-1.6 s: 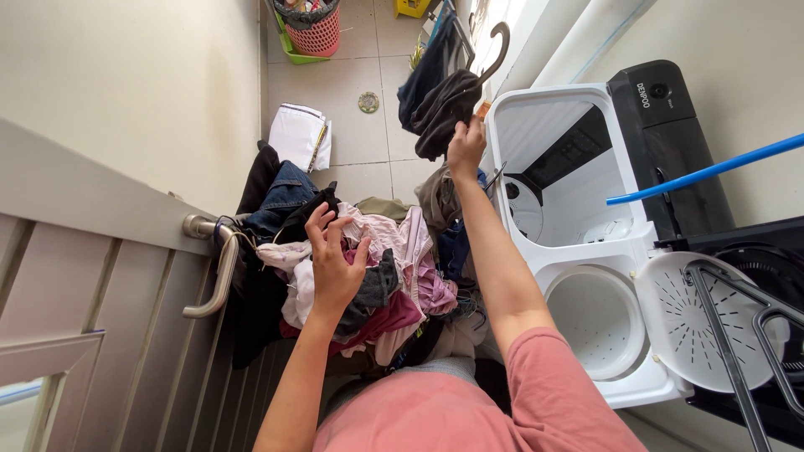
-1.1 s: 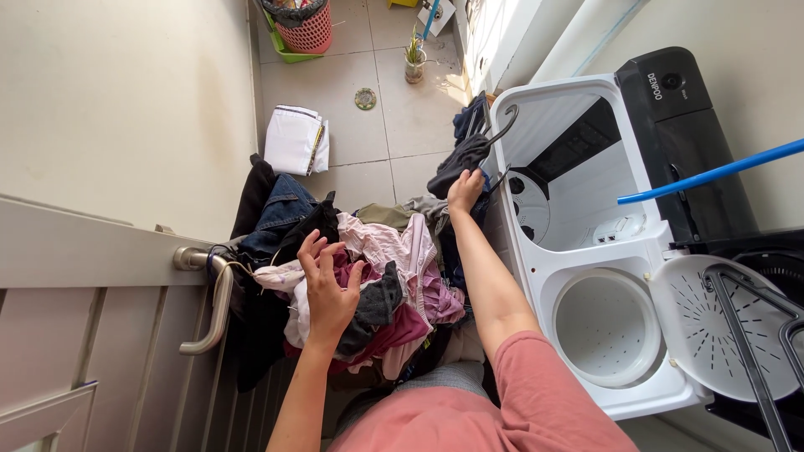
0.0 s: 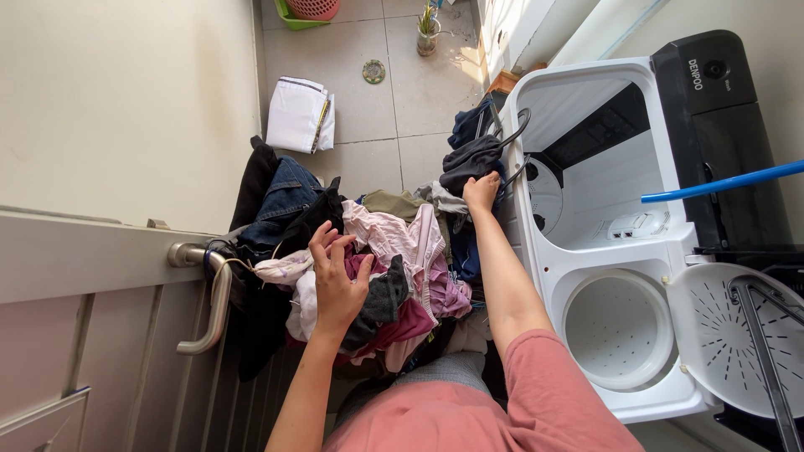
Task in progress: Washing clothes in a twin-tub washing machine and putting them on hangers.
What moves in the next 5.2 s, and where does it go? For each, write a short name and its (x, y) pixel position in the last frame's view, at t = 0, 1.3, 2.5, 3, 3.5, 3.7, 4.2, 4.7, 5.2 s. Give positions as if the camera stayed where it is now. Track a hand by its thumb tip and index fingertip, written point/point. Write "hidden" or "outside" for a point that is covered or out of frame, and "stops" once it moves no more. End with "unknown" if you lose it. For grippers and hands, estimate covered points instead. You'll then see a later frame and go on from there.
black hanger with dark clothes: (476, 151) (474, 171) stops
taupe gray underwear: hidden (382, 311) (408, 354) (427, 340) (454, 323) (456, 330) (368, 307) (300, 350) (299, 359)
dark gray sock: (372, 311) (338, 313) (354, 298) (364, 355) stops
dark gray sock: (393, 280) (399, 270) (384, 361) (384, 361) (384, 361) (384, 361) (384, 361) (384, 361) (374, 328)
left hand: (371, 258)/(354, 240) (351, 323)/(358, 316) (359, 316)/(364, 305) (391, 308)/(393, 301) (443, 341)/(433, 328) (426, 339)/(421, 330) (349, 324)/(330, 307) (265, 341)/(234, 333) (267, 343)/(234, 336)
right hand: (473, 176)/(492, 171) (411, 270)/(414, 255) (421, 324)/(408, 319) (460, 345)/(430, 345) (484, 316)/(472, 299) (499, 294)/(498, 285) (413, 304)/(419, 285) (393, 315)/(385, 308) (399, 303)/(398, 293)

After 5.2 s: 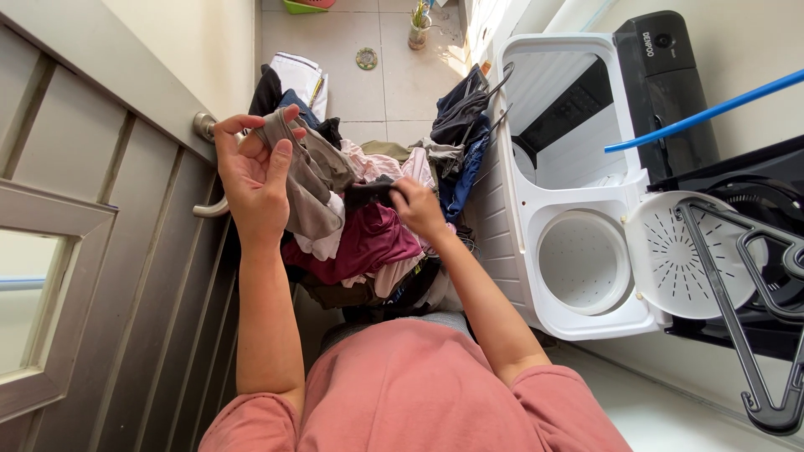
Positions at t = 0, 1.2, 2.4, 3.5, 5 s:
taupe gray underwear: (310, 173) (573, 280) (538, 244) (486, 219) (440, 213)
dark gray sock: (371, 192) (386, 187) stops
black plastic hanger: (746, 270) outside (776, 317) (530, 201) (460, 178)
left hand: (287, 138)/(260, 121) (596, 260)/(600, 244) (543, 197)/(562, 167) (517, 191)/(509, 167) (344, 204)/(331, 197)
right hand: (390, 199)/(389, 192) (798, 308)/outside (689, 249)/(690, 228) (520, 194)/(527, 157) (473, 174)/(476, 178)

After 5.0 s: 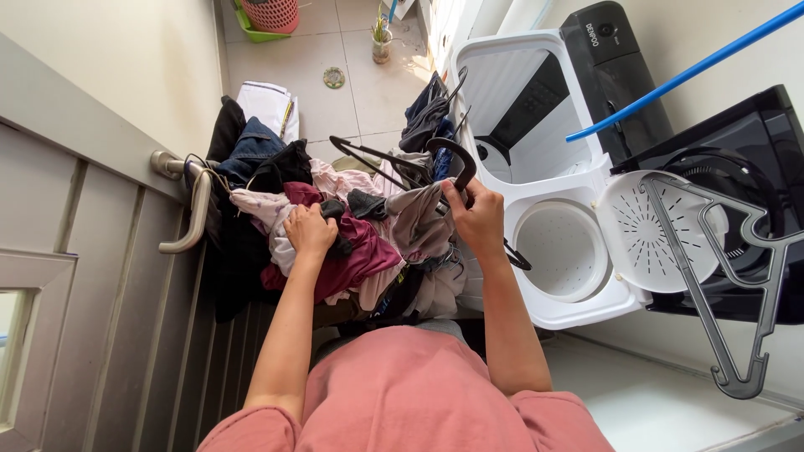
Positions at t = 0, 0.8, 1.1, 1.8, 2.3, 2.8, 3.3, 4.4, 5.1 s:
taupe gray underwear: (417, 221) (411, 230) (431, 235) (437, 231) (442, 228) (434, 235) (434, 233) (429, 218) (349, 169)
dark gray sock: (335, 229) (362, 156) (359, 174) (369, 180) (360, 191) (371, 202) (359, 185) (370, 209) (304, 184)
dark gray sock: (367, 203) hidden hidden hidden hidden hidden hidden hidden (382, 212)
black plastic hanger: (430, 186) (430, 206) (439, 196) (443, 192) (444, 191) (439, 199) (437, 191) (433, 184) (344, 131)
left hand: (329, 217)/(316, 211) (360, 161)/(341, 154) (332, 179)/(330, 161) (341, 170)/(352, 159) (315, 190)/(299, 139) (346, 190)/(349, 174) (326, 174)/(326, 163) (403, 184)/(382, 179) (301, 164)/(287, 180)
right hand: (445, 181)/(450, 185) (431, 198)/(435, 199) (461, 188)/(460, 188) (470, 183)/(466, 183) (481, 184)/(475, 186) (467, 190)/(460, 194) (467, 188)/(462, 190) (442, 171)/(459, 174) (400, 213)/(398, 208)

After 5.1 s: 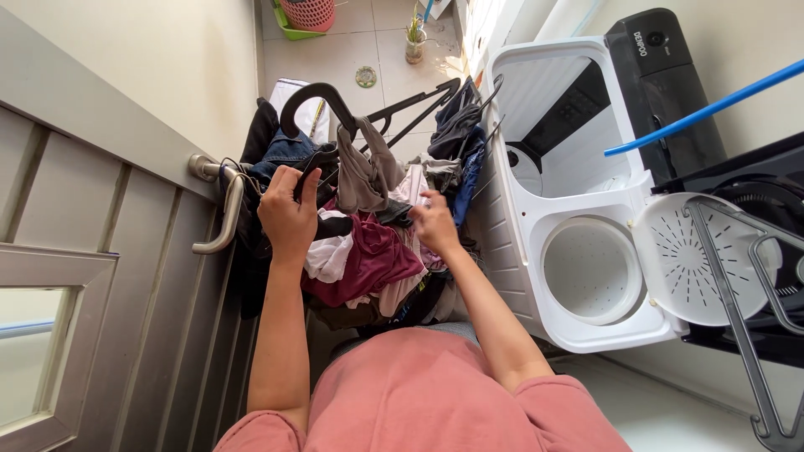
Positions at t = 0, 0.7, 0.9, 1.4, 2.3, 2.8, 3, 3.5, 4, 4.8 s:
taupe gray underwear: (367, 173) (376, 166) (377, 164) (379, 167) (388, 183) (396, 206) (406, 207) (410, 208) (413, 207) (421, 214)
dark gray sock: (322, 188) (323, 191) (327, 193) (357, 216) (340, 205) (347, 228) (360, 230) (365, 232) (367, 231) (373, 237)
dark gray sock: (397, 213) (439, 213) (451, 198) (439, 193) (486, 189) (538, 143) (482, 143) (477, 155) (473, 164) (483, 170)
black plastic hanger: (362, 136) (334, 127) (335, 123) (375, 138) (385, 147) (408, 168) (416, 169) (416, 167) (419, 169) (425, 176)
left hand: (319, 169)/(305, 183) (310, 167)/(311, 193) (311, 166)/(309, 194) (362, 179)/(340, 199) (351, 178)/(330, 200) (366, 185)/(341, 202) (377, 189)/(353, 199) (374, 187)/(357, 200) (376, 188)/(354, 202) (383, 193)/(363, 204)
right hand: (416, 215)/(413, 210) (435, 202)/(446, 193) (463, 191)/(466, 185) (450, 190)/(444, 181) (499, 174)/(495, 153) (539, 147)/(571, 106) (504, 140)/(518, 106) (503, 156)/(503, 147) (496, 161)/(496, 135) (495, 176)/(530, 153)

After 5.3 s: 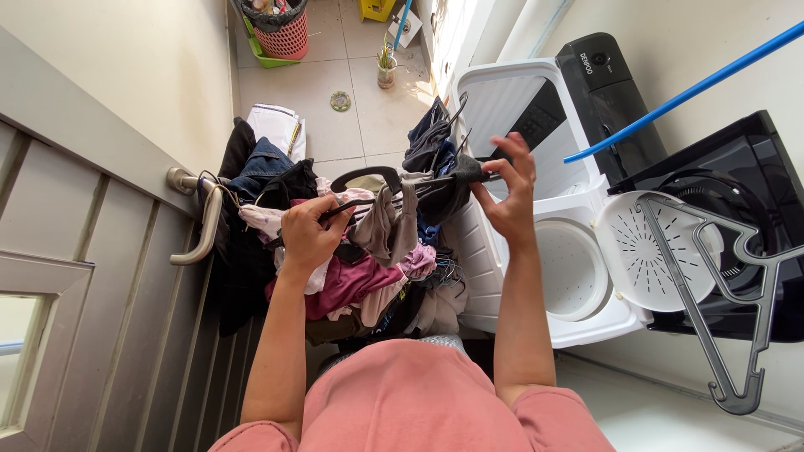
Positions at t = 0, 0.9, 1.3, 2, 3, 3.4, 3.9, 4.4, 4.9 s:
taupe gray underwear: (387, 226) (402, 232) (417, 226) (422, 179) (387, 122) (380, 105) (403, 117) (412, 125) (418, 120)
dark gray sock: (345, 247) (350, 239) (348, 214) (344, 157) (356, 50) (374, 32) (415, 62) (433, 82) (435, 82)
dark gray sock: (452, 188) (453, 235) (510, 182) (466, 182) (423, 130) (393, 127) (403, 131) (411, 139) (415, 138)
black plastic hanger: (396, 195) (421, 208) (423, 178) (417, 138) (401, 67) (397, 66) (430, 91) (437, 106) (441, 108)
left hand: (353, 207)/(334, 218) (372, 204)/(359, 201) (388, 182)/(374, 176) (334, 177)/(307, 138) (342, 191)/(344, 188) (353, 201)/(353, 196) (388, 198)/(386, 192) stops
right hand: (471, 179)/(482, 169) (432, 216)/(428, 181) (431, 186)/(420, 169) (444, 141)/(443, 142) (417, 69)/(415, 73) (407, 69)/(406, 74) (435, 91)/(433, 97) (444, 105)/(443, 113) (439, 108)/(448, 115)

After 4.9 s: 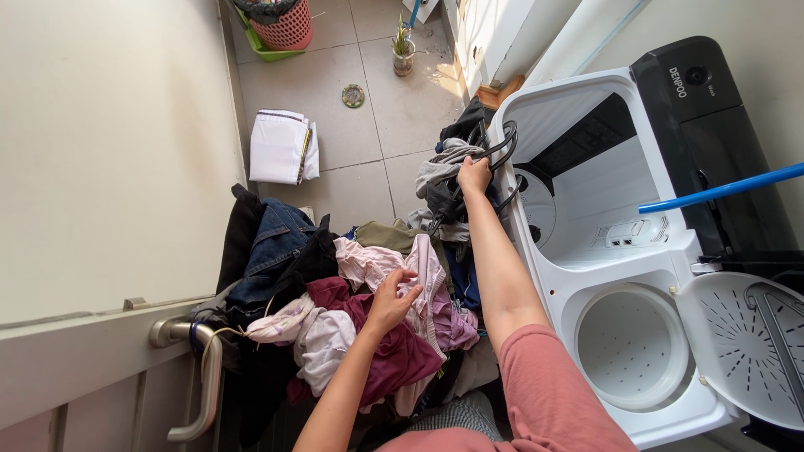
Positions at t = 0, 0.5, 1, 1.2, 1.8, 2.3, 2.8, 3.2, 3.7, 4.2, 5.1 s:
taupe gray underwear: (443, 164) (445, 196) stops
dark gray sock: (464, 123) (458, 147) stops
dark gray sock: (445, 198) (432, 208) (441, 268) stops
black plastic hanger: (472, 158) (473, 199) stops
maroon underwear: (397, 349) (397, 349) (397, 349) (374, 362) (378, 385) (386, 407) (406, 384) (421, 397) (422, 417) (467, 386) (287, 426)
maroon garment: hidden hidden hidden hidden hidden hidden outside outside outside outside (366, 358)
pale lavender-white garment: (325, 344) (325, 344) (323, 356) (330, 355) (323, 364) (309, 431) (309, 431) (309, 431) (309, 431) (309, 431) hidden
left hand: (420, 288)/(415, 276) (410, 308)/(403, 296) (358, 382)/(331, 335) (344, 398)/(325, 352) (321, 378)/(308, 352) (350, 361)/(363, 344) (356, 395)/(342, 380) (357, 437)/(350, 435) (439, 444)/(428, 422) (490, 430)/(482, 414) outside
right hand: (469, 154)/(479, 160) (425, 210)/(439, 195) (371, 372)/(368, 328) (381, 363)/(375, 337) (398, 403)/(395, 378) outside (513, 429)/(501, 414) (522, 431)/(518, 410) outside outside/(537, 429) (404, 372)/(407, 346)

